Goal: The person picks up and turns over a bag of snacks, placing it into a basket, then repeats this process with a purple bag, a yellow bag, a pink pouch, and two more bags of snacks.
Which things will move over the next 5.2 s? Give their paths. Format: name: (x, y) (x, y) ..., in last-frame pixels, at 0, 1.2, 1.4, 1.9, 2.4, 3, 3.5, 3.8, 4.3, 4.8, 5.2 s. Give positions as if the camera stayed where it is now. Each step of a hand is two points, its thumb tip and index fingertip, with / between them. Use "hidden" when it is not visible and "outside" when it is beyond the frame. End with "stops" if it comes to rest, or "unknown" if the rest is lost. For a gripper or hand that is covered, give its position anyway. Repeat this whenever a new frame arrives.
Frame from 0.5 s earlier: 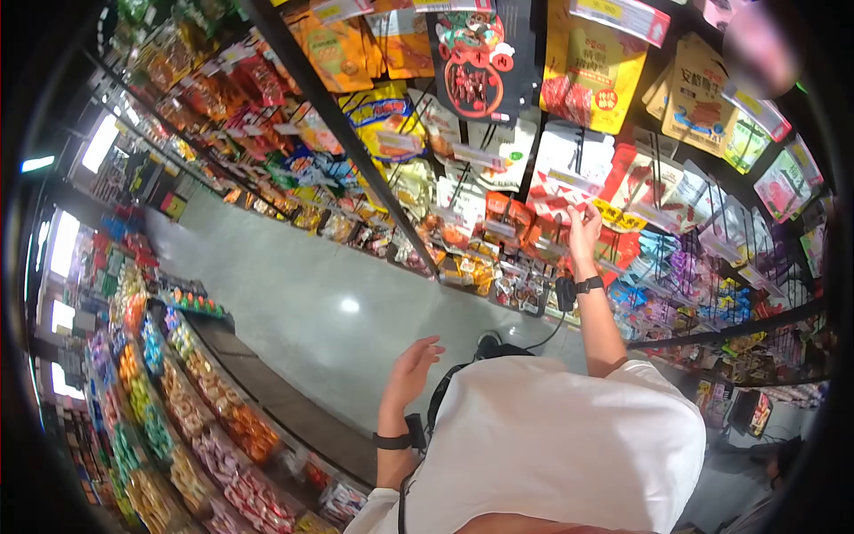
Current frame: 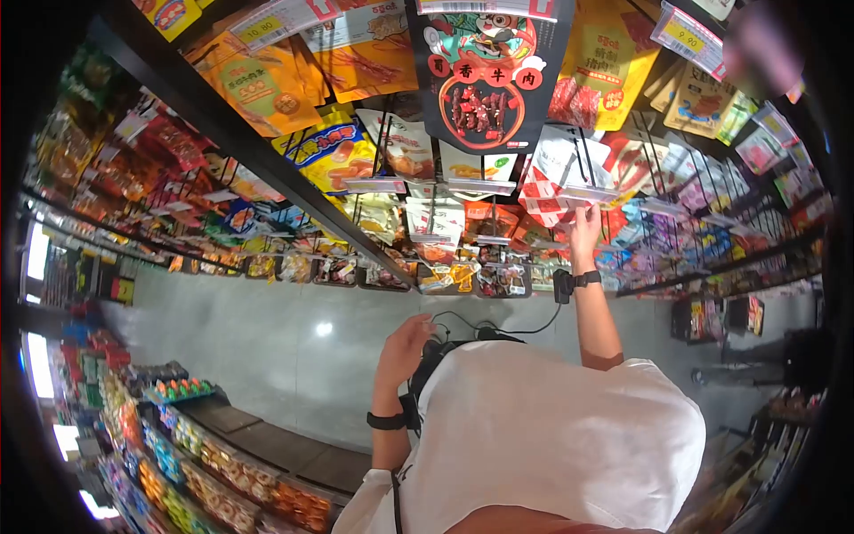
white snack bag with red checkered pattern: (564, 179) (525, 368) (568, 401) (634, 485) (645, 475) outside outside outside (722, 483) (764, 436) (783, 392)
left hand: (424, 328)/(429, 317) (508, 413)/(517, 396) (556, 438)/(558, 425) (622, 498)/(635, 480) (634, 493)/(633, 479) outside outside outside (723, 487)/(723, 482) (764, 440)/(762, 436) (784, 395)/(781, 391)
right hand: (578, 200)/(577, 202) (567, 390)/(569, 384) (593, 440)/(618, 425) (623, 510)/(628, 495) (645, 507)/(639, 492) outside outside outside (724, 497)/(724, 492) (772, 445)/(775, 440) (791, 402)/(791, 398)

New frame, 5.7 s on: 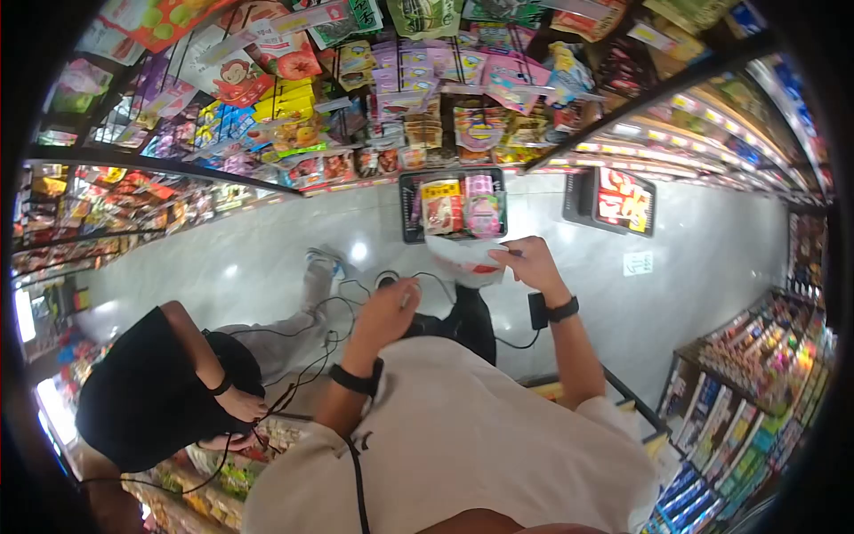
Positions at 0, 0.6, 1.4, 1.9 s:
white snack bag with red checkered pattern: (467, 259) (451, 204) (459, 208) (459, 208)
left hand: (421, 297)/(419, 285) (460, 333)/(455, 330) (458, 296)/(453, 285) (362, 252)/(372, 248)
right hand: (492, 252)/(499, 258) (460, 203)/(459, 204) (531, 281)/(532, 275) (478, 265)/(472, 265)

